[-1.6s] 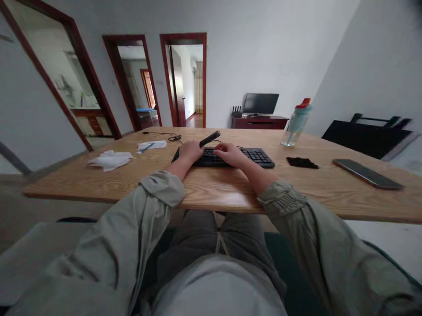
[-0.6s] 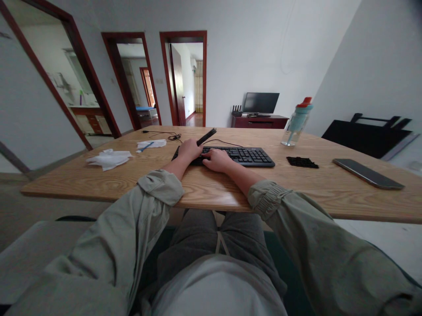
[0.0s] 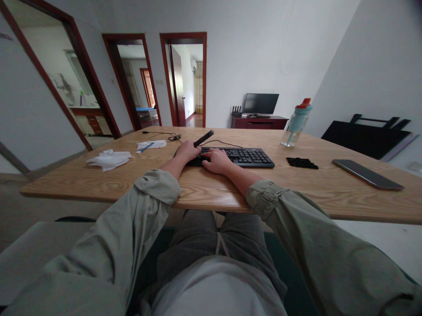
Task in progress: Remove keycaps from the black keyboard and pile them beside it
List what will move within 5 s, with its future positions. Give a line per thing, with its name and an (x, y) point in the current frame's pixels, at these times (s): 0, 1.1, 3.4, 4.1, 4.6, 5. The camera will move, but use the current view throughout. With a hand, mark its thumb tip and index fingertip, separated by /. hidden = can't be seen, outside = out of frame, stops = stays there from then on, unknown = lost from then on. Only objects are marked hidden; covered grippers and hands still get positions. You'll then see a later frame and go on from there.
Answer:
black pen-shaped keycap puller tool: (204, 139) (201, 137) (186, 127) stops
left hand: (199, 148)/(198, 149) (203, 143)/(201, 150) (191, 133)/(185, 142) stops
right hand: (203, 161)/(201, 157) (199, 158)/(199, 158) (335, 155)/(334, 151) (322, 145)/(321, 146) (318, 163)/(324, 163) (317, 171)/(320, 170)

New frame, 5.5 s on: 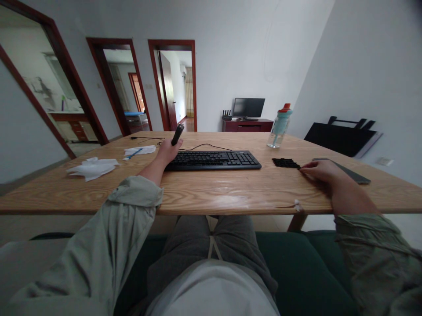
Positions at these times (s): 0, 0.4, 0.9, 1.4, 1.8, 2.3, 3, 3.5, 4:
black pen-shaped keycap puller tool: (177, 135) (177, 135) (192, 133) (201, 140) (198, 148) stops
left hand: (182, 140)/(176, 148) (182, 140)/(178, 147) (191, 147)/(190, 140) (194, 151)/(194, 147) (189, 156)/(189, 152) (192, 160)/(190, 154) (185, 159)/(184, 158) (183, 163)/(183, 163) (185, 164)/(185, 164)
right hand: (301, 171)/(304, 171) (300, 170)/(305, 172) (252, 146)/(254, 142) (204, 132)/(207, 139) (201, 146)/(202, 146) (197, 147)/(197, 148) (200, 145)/(203, 147) (202, 145)/(204, 147) (202, 149)/(203, 146)

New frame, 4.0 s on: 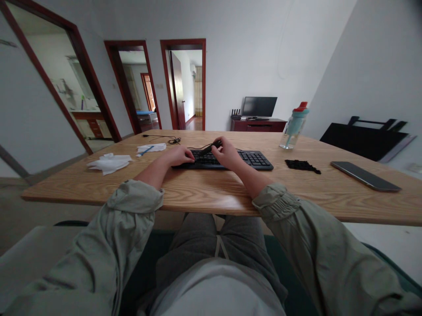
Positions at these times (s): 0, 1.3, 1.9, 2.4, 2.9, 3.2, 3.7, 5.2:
left hand: (194, 162)/(194, 162) (193, 160)/(193, 161) (192, 159)/(193, 160) (192, 159)/(194, 160) (193, 159)/(194, 159) (193, 160)/(195, 161) (207, 158)/(205, 150) (198, 148)/(199, 144)

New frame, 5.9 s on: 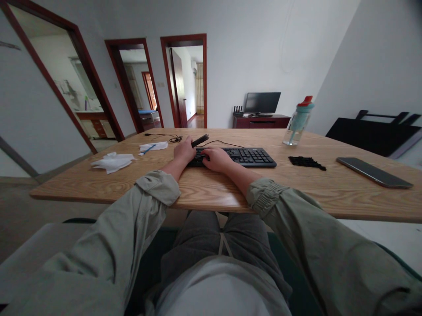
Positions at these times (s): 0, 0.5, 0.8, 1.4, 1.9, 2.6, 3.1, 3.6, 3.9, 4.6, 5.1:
black pen-shaped keycap puller tool: (200, 140) (198, 139) (197, 138) (184, 133) (167, 125) (164, 126) (164, 126) (166, 126) stops
small black keycap: hidden hidden hidden hidden hidden hidden hidden hidden hidden (333, 166) (319, 172)
left hand: (192, 147)/(193, 144) (195, 146)/(195, 143) (195, 145)/(195, 142) (191, 140)/(192, 139) (176, 131)/(175, 133) (172, 131)/(170, 134) (173, 131)/(171, 135) stops
right hand: (205, 159)/(201, 156) (198, 159)/(196, 159) (198, 159)/(196, 160) (198, 158)/(194, 158) (200, 159)/(193, 146) (200, 160)/(197, 155) (200, 160)/(196, 155) (199, 157)/(196, 154) (241, 138)/(239, 136) (333, 163)/(338, 165) (320, 172)/(322, 173)

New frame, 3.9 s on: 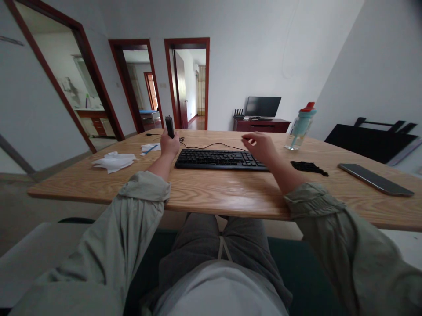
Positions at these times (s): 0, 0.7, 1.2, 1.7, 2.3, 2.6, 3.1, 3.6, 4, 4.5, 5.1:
black pen-shaped keycap puller tool: (170, 127) (170, 128) (171, 129) (172, 129) (172, 129) (173, 129) (179, 128) (205, 143) (215, 142) (209, 147) (209, 149)
small black keycap: hidden (334, 171) (321, 178) (320, 175) (318, 173) (318, 173) hidden hidden hidden hidden hidden
left hand: (177, 132)/(175, 136) (177, 133)/(175, 136) (179, 132)/(175, 136) (179, 133)/(175, 136) (180, 133)/(176, 137) (180, 133)/(176, 137) (182, 135)/(178, 137) (203, 149)/(205, 144) (201, 151)/(202, 147) (190, 155)/(188, 153) (190, 159)/(189, 159)
right hand: (243, 141)/(242, 139) (335, 168)/(340, 171) (321, 178)/(324, 178) (323, 176)/(323, 175) (323, 176)/(319, 174) (322, 175)/(320, 174) (315, 164)/(313, 163) (203, 138)/(204, 141) (217, 133)/(218, 146) (208, 143)/(209, 149) (206, 145)/(209, 152)

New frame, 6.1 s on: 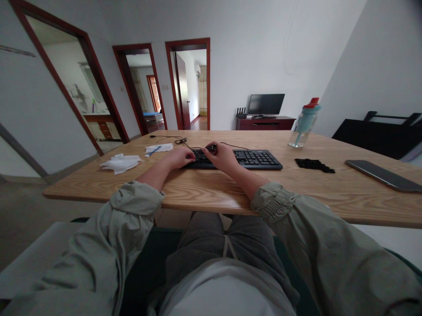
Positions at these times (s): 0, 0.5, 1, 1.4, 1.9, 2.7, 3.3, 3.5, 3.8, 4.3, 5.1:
black pen-shaped keycap puller tool: (211, 149) (208, 150) (211, 149) (211, 148) (212, 150) (210, 145) (209, 142) (204, 140) (209, 143) (202, 139) (195, 140)
left hand: (195, 160)/(195, 161) (194, 160)/(195, 161) (194, 158)/(195, 159) (194, 158)/(196, 160) (194, 160)/(195, 162) (206, 151)/(206, 146) (200, 148)/(199, 144) (197, 148)/(197, 144) (203, 155)/(204, 151) (198, 154)/(200, 150) (195, 151)/(196, 151)
right hand: (203, 149)/(206, 150) (201, 151)/(205, 150) (203, 149)/(207, 149) (203, 149)/(208, 149) (205, 151)/(206, 151) (212, 149)/(212, 141) (217, 154)/(213, 151) (215, 156)/(212, 156) (214, 157)/(212, 159) (211, 160)/(208, 160) (198, 160)/(196, 160)

